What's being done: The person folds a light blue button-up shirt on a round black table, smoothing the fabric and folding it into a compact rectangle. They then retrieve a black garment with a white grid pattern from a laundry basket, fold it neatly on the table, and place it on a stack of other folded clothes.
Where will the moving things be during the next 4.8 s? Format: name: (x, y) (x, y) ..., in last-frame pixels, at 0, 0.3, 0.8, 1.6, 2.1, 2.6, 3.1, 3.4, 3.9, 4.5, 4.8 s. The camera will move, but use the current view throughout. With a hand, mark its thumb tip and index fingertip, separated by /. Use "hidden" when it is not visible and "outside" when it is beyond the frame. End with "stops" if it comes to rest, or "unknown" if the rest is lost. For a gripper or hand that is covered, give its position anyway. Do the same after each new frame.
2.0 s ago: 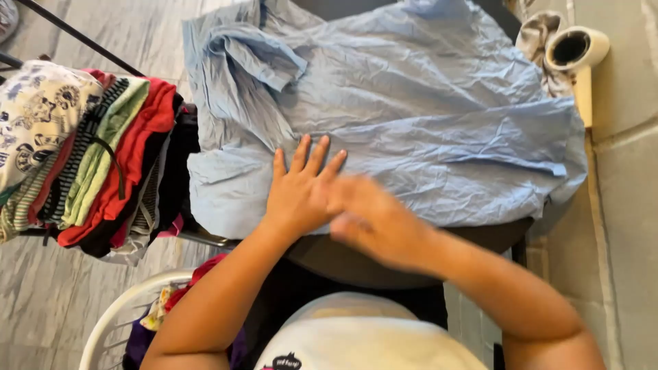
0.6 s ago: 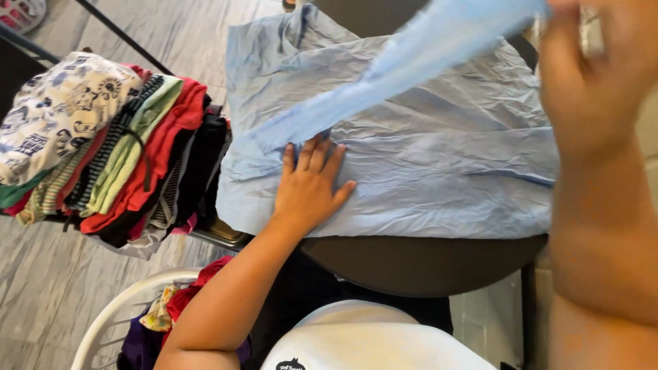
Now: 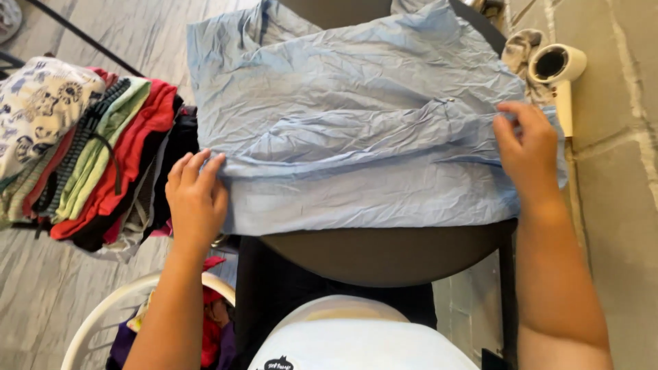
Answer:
light blue button-up shirt: (370, 123) (371, 123) (366, 123) (363, 121) (364, 118) (368, 125) (366, 123) (368, 120) (361, 120) (355, 124) (354, 126)
left hand: (217, 183)/(225, 156) (196, 182)/(201, 165) (226, 216)/(229, 205) (319, 200)/(317, 165) (317, 202)/(311, 164) (330, 185)/(337, 170) (405, 168)/(420, 152) (407, 169)/(420, 152) (414, 183)/(428, 176) (417, 215)/(437, 178) (417, 215)/(440, 180)
right hand: (499, 121)/(497, 107) (468, 113)/(462, 88) (497, 172)/(503, 149) (335, 132)/(340, 129) (353, 134)/(367, 131) (485, 168)/(488, 167) (415, 207)/(416, 205) (419, 221)/(419, 218) (501, 142)/(515, 132) (494, 142)/(496, 138) (502, 143)/(499, 135)

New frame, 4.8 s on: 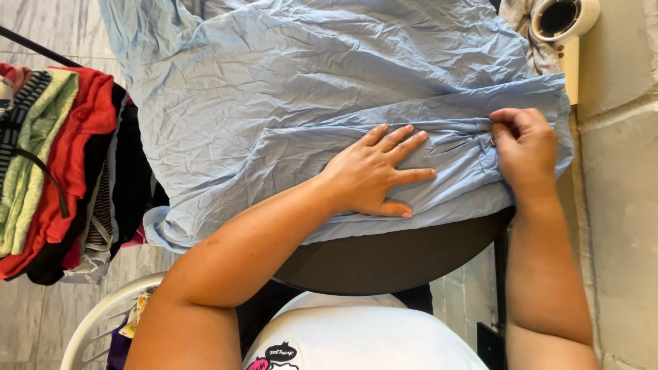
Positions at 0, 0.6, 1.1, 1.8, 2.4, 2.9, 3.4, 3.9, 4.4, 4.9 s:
light blue button-up shirt: (334, 115) (337, 117) (352, 114) (351, 121) (353, 123) (353, 120) (352, 122) (356, 133) (358, 135) (351, 143)
left hand: (413, 217)/(436, 174) (404, 206)/(411, 165) (246, 206)/(242, 172) (216, 249)/(208, 244) (216, 258)/(209, 256) (337, 209)/(321, 163) (327, 231)/(311, 181) (323, 222)/(311, 172) (201, 25)/(187, 0) (251, 82)/(242, 52)
right hand: (503, 124)/(500, 114) (407, 163)/(416, 123) (404, 168)/(416, 125) (375, 218)/(372, 216) (377, 225)/(378, 226) (365, 217)/(356, 209) (344, 215)/(334, 167) (400, 174)/(412, 130) (427, 97)/(427, 69) (449, 15)/outside

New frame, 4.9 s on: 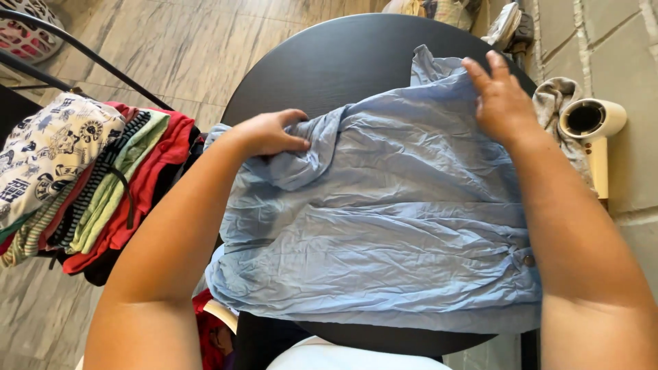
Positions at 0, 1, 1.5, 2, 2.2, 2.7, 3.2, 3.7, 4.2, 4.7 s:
light blue button-up shirt: (382, 200) (366, 199) (381, 187) (386, 219) (378, 236) (377, 232) (381, 229) (378, 233) stops
left hand: (306, 141)/(302, 116) (111, 12)/(125, 7) (53, 5)/outside outside/(22, 161) (60, 286)/(98, 249) (190, 235)/(187, 204) (357, 260)/(355, 215) (360, 263)/(357, 218) (353, 257)/(351, 214) (178, 187)/(169, 181)
right hand: (483, 105)/(464, 67) (487, 62)/(501, 49) (553, 30)/(565, 25) outside (594, 260)/(615, 237) (557, 253)/(570, 236) (523, 219)/(538, 225) (466, 216)/(476, 196) (428, 209)/(451, 176) (426, 210)/(451, 178)

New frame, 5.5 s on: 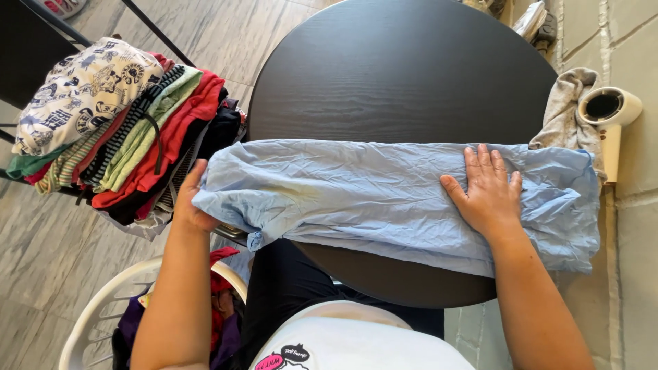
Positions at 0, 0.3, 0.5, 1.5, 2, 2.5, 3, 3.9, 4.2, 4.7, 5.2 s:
light blue button-up shirt: (399, 200) (382, 181) (397, 172) (374, 170) (412, 191) (406, 181) (411, 177) (405, 178) (402, 175) stops
left hand: (205, 159)/(230, 161) (165, 104)/(172, 97) (151, 73)/(160, 69) (133, 236)/(106, 240) (229, 197)/(251, 165) (244, 178)/(256, 160) (242, 128)/(249, 130) (354, 189)/(352, 145) (363, 180)/(359, 147) (380, 175)/(387, 153) (426, 169)/(438, 153)
right hand: (444, 175)/(467, 152) (451, 164)/(480, 143) (463, 157)/(495, 141) (311, 166)/(316, 118) (309, 310)/(288, 256) (416, 214)/(413, 176) (549, 199)/(490, 170) (503, 172)/(527, 150) (477, 158)/(495, 133) (421, 209)/(420, 202) (416, 226)/(417, 226)

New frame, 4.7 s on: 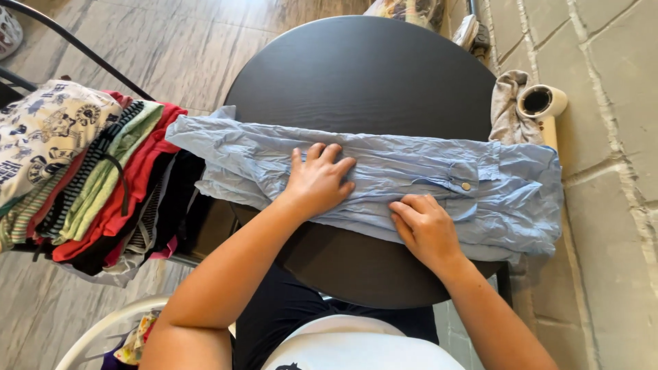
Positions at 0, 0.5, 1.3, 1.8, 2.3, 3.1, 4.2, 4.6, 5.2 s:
light blue button-up shirt: (372, 185) (371, 185) (376, 188) (375, 185) (382, 178) (415, 209) (264, 210) (279, 134) (339, 188)
left hand: (352, 187)/(355, 165) (393, 176)/(402, 160) (334, 143)/(322, 144) (334, 138)/(327, 137) (382, 216)/(389, 195) (424, 268)/(415, 213) (291, 262)/(311, 237) (65, 313)/(67, 297) (295, 255)/(279, 227)
right hand: (394, 215)/(392, 208) (393, 231)/(393, 231) (327, 232)/(335, 234) (360, 189)/(364, 167) (381, 263)/(369, 233) (526, 220)/(559, 196) (355, 221)/(346, 179) unknown

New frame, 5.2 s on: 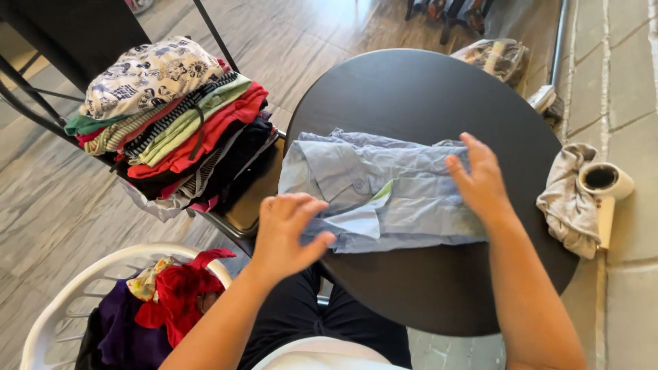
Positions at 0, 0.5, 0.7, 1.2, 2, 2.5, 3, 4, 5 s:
light blue button-up shirt: (382, 193) (378, 194) (374, 198) (384, 193) (339, 197) (332, 203) (249, 189) (141, 78) hidden
left hand: (328, 234)/(323, 205) (312, 190)/(301, 200) (328, 196)/(334, 184) (378, 187)/(375, 161) (273, 201)/(238, 178) (258, 218)/(255, 211) (172, 218)/(168, 217) (108, 175)/(90, 166) (168, 334)/(158, 327)
right hand: (448, 161)/(462, 139) (429, 167)/(436, 149) (428, 169)/(436, 150) (404, 187)/(419, 151) (426, 179)/(436, 160) (416, 189)/(426, 159) (347, 166)/(339, 148) (256, 110)/(251, 90) (217, 313)/(208, 298)

